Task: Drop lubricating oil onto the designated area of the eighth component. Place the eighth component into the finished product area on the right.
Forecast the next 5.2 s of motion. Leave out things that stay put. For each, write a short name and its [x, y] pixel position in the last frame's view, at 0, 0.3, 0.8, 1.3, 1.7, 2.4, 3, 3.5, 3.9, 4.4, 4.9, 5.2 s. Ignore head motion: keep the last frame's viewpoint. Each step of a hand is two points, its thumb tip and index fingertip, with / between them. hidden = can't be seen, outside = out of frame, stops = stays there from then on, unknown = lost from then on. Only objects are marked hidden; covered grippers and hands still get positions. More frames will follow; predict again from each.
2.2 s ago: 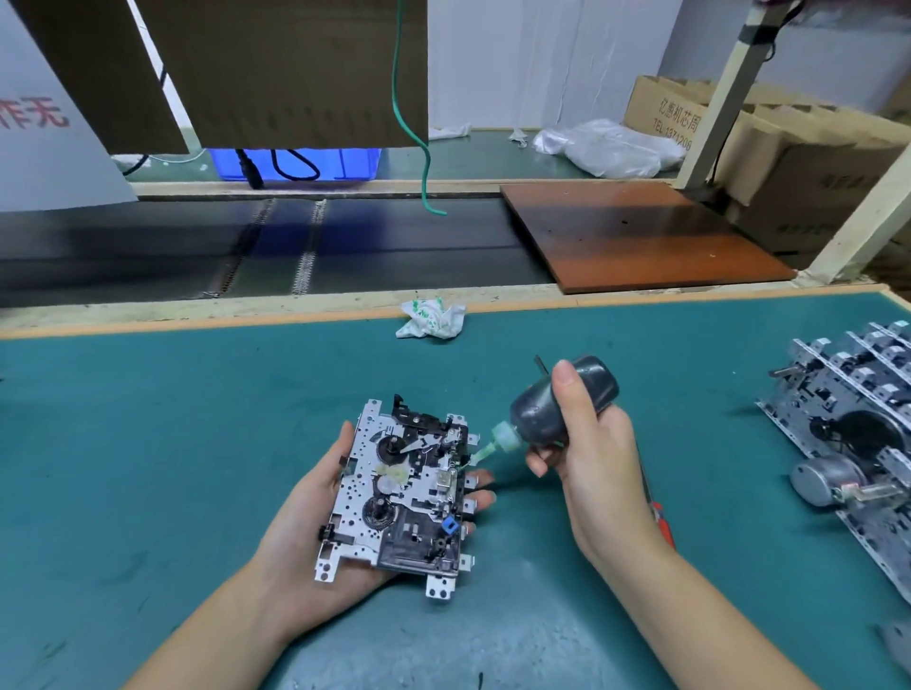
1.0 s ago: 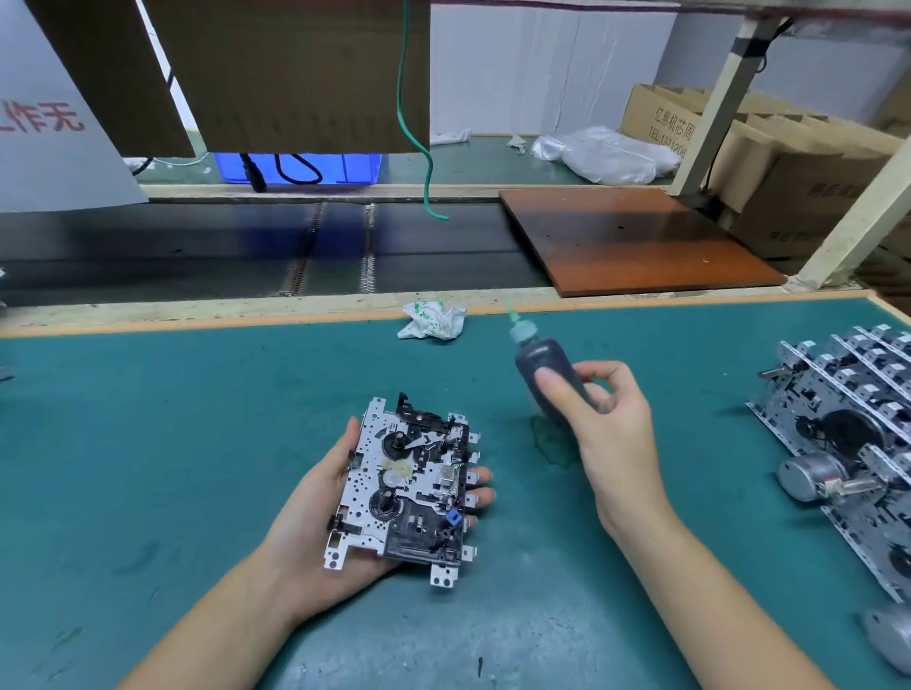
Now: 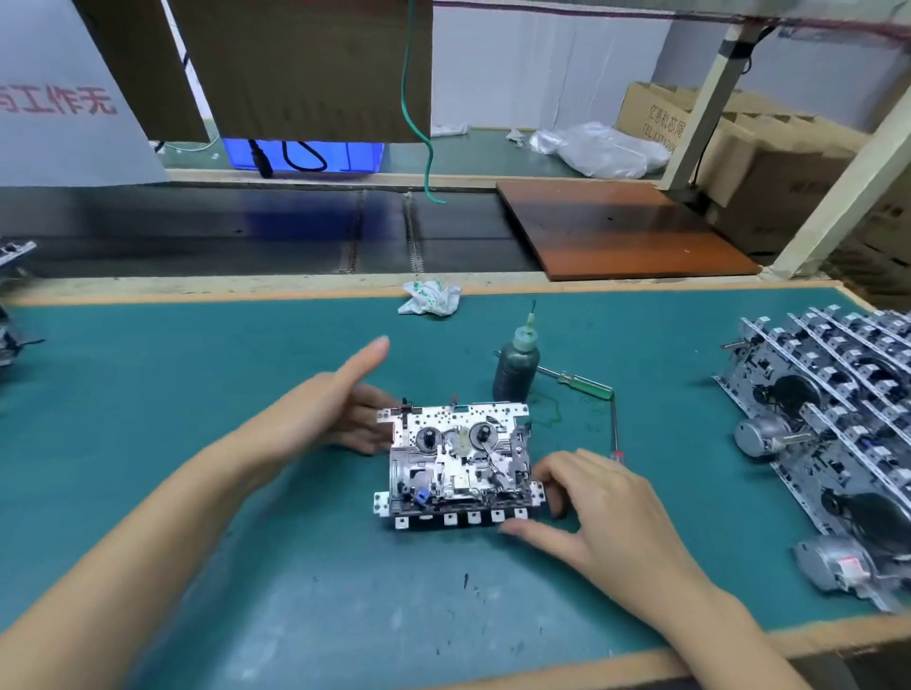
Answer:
metal cassette mechanism with motor: [458, 467] [455, 460] [461, 466] [456, 467] [457, 463] [449, 462] [451, 467] [450, 485] [443, 500] [450, 498] [455, 496] [460, 491]
left hand: [393, 342]/[409, 427] [451, 553]/[365, 515] [452, 540]/[360, 527] [454, 550]/[367, 535] [450, 541]/[360, 526] [415, 522]/[340, 526] [421, 532]/[342, 531] [384, 442]/[340, 525] [382, 461]/[355, 484] [471, 466]/[494, 471] [469, 463]/[499, 439] [476, 474]/[509, 440]
right hand: [493, 524]/[541, 502] [488, 507]/[552, 508] [492, 525]/[555, 517] [492, 514]/[554, 510] [484, 512]/[546, 511] [477, 542]/[543, 512] [483, 541]/[549, 517] [513, 435]/[539, 521] [517, 482]/[522, 460] [464, 519]/[469, 473] [510, 526]/[516, 502] [510, 491]/[526, 468]

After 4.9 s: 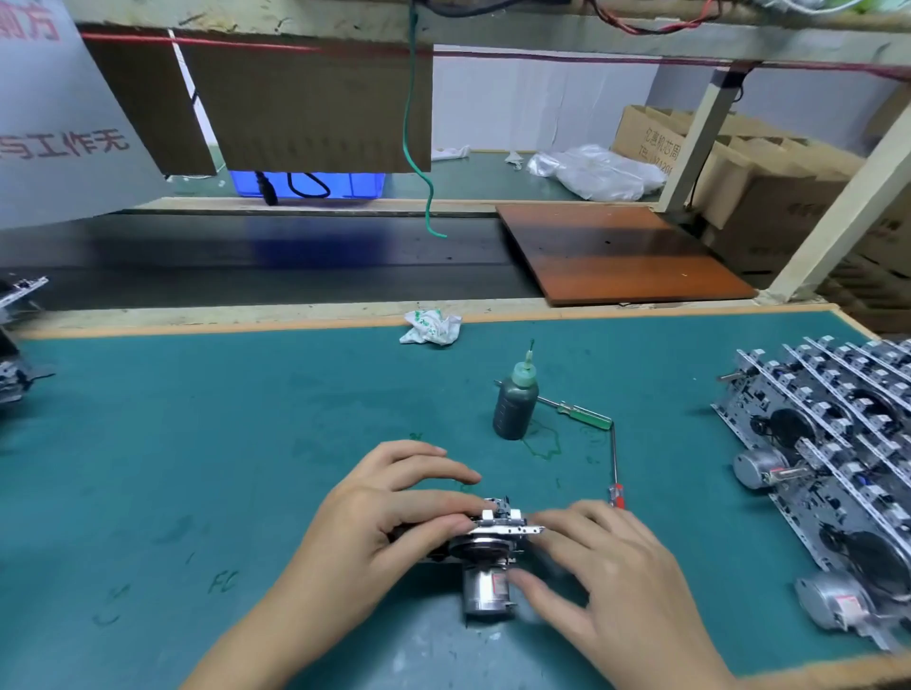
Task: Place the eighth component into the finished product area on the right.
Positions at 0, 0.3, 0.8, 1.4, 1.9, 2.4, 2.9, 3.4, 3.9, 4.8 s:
metal cassette mechanism with motor: [455, 541] [459, 538] [487, 545] [811, 422] [874, 253] [867, 325] [896, 348] [896, 345] hidden hidden
left hand: [469, 508]/[498, 482] [476, 520]/[508, 485] [509, 515]/[509, 501] outside outside [845, 286]/[896, 255] [870, 315]/outside [848, 285]/[895, 248] [865, 242]/[863, 226] outside
right hand: [510, 566]/[516, 539] [509, 535]/[525, 507] [513, 525]/[563, 539] outside outside [893, 269]/outside outside outside [871, 228]/[879, 242] [44, 523]/[26, 504]

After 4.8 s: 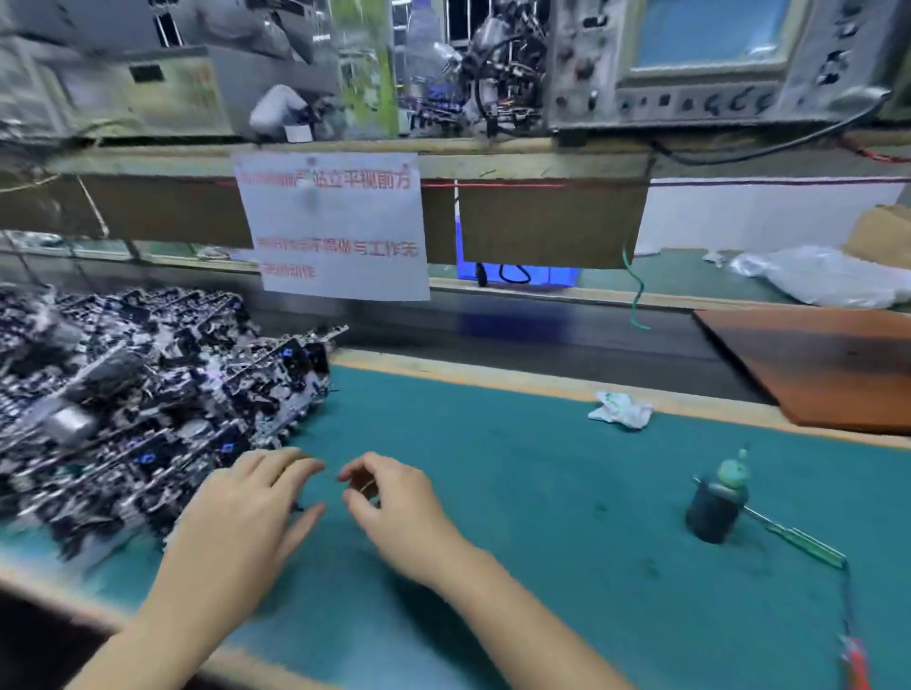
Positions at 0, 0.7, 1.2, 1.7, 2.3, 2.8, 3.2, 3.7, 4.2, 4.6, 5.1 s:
metal cassette mechanism with motor: hidden [484, 477] [648, 597] [652, 594] [657, 599] [652, 619] [645, 534] [604, 528] stops
dark oil bottle with green nozzle: [717, 504] [717, 504] [717, 504] [717, 504] [717, 504] [717, 504] [717, 504] [718, 500] [786, 489] [767, 502] [755, 505]
left hand: [333, 503]/[311, 484] [497, 508]/[495, 448] outside/[675, 585] [635, 684]/[619, 494] [634, 689]/[627, 498] outside/[624, 506] [531, 459]/[675, 551] [567, 462]/[644, 502] [584, 469]/[645, 503] [590, 467]/[655, 504] [605, 465]/[657, 504]
right hand: [351, 485]/[341, 470] [532, 454]/[511, 433] [738, 605]/[717, 609] [736, 607]/[714, 605] [742, 598]/[735, 575] outside/[646, 526] [658, 630]/[607, 568] [681, 506]/[720, 480] [769, 479]/[761, 469] [764, 473]/[753, 508] [747, 477]/[747, 514]

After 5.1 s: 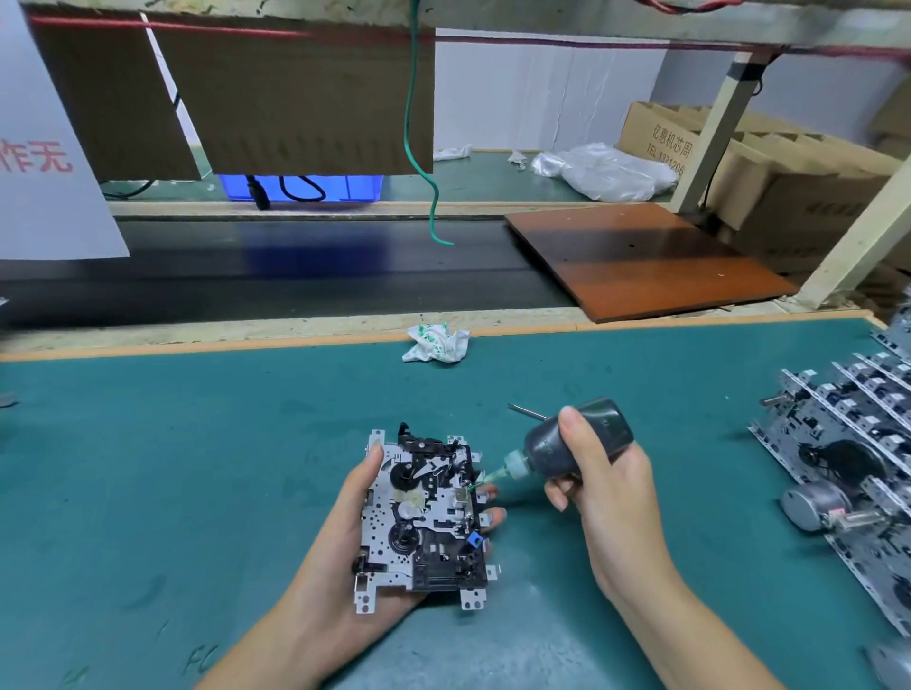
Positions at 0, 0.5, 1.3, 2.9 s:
dark oil bottle with green nozzle: [572, 441] [568, 441] [534, 442] [534, 442]
green-handled screwdriver: [530, 413] [530, 413] [530, 413] [568, 604]
left hand: [403, 449]/[477, 463] [398, 456]/[479, 464] [384, 450]/[481, 489] [380, 462]/[422, 492]
right hand: [562, 411]/[565, 451] [543, 412]/[547, 438] [618, 420]/[647, 412] [472, 542]/[505, 598]

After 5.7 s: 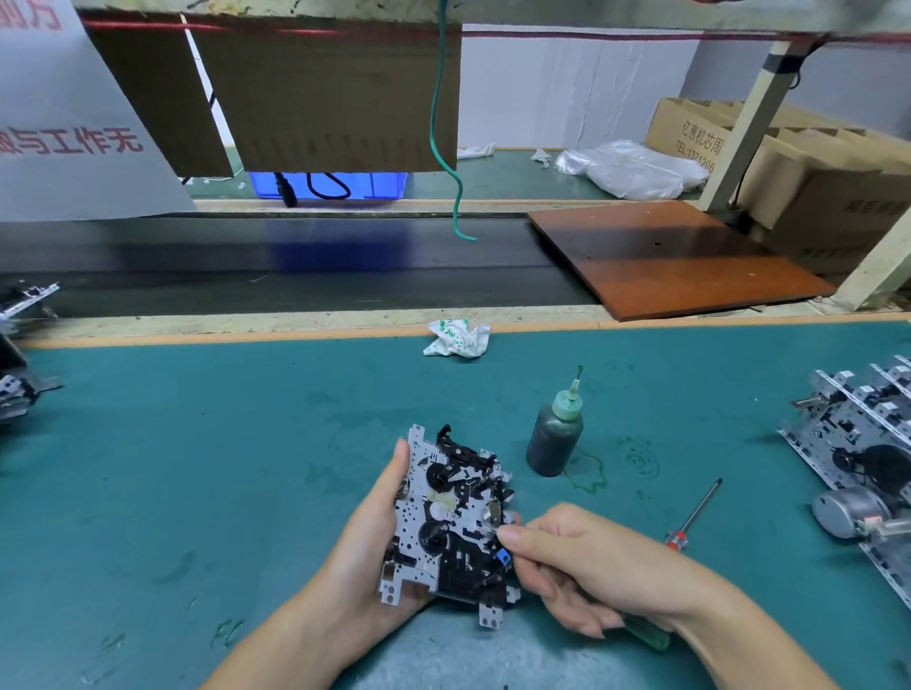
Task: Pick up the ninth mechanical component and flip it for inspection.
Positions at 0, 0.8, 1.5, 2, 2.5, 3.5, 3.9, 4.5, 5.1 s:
metal cassette mechanism with motor: [451, 526] [453, 527] [452, 528] [452, 517] [458, 590] [461, 593] [470, 600] [471, 607] [473, 621]
green-handled screwdriver: [612, 609] [614, 612] [625, 614] [635, 604] [705, 557] stops
left hand: [411, 438]/[452, 472] [409, 445]/[455, 473] [411, 446]/[456, 479] [391, 440]/[492, 482] [443, 459]/[509, 547] [452, 687]/outside [434, 683]/outside outside [408, 619]/[344, 677]
right hand: [492, 525]/[542, 589] [493, 532]/[551, 598] [493, 532]/[570, 583] [526, 468]/[568, 575] [535, 610]/[537, 520] [497, 686]/[573, 646] outside/[577, 651] [509, 680]/[577, 645] [566, 584]/[594, 643]

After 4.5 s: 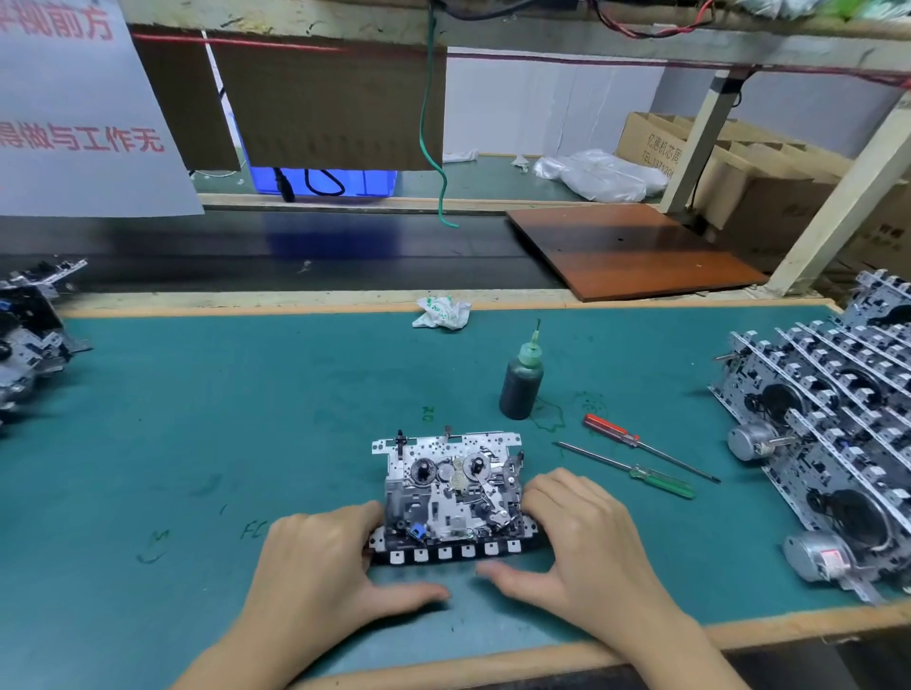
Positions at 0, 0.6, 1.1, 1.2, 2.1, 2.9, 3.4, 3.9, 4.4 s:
metal cassette mechanism with motor: [451, 499] [452, 489] [454, 506] [459, 508] [466, 505] [474, 502] [751, 317] [880, 238] [866, 310]
left hand: [448, 600]/[364, 574] [404, 475]/[355, 533] [405, 465]/[394, 469] [440, 471]/[448, 452] [479, 476]/[500, 441] [471, 472]/[471, 478] [793, 279]/[755, 266] [897, 195]/[885, 182] [833, 316]/[893, 272]
right hand: [479, 549]/[534, 531] [520, 460]/[542, 513] [501, 528]/[534, 481] [490, 531]/[500, 457] [490, 530]/[498, 471] [480, 479]/[514, 464] [769, 276]/[862, 297] [902, 202]/outside [879, 285]/outside

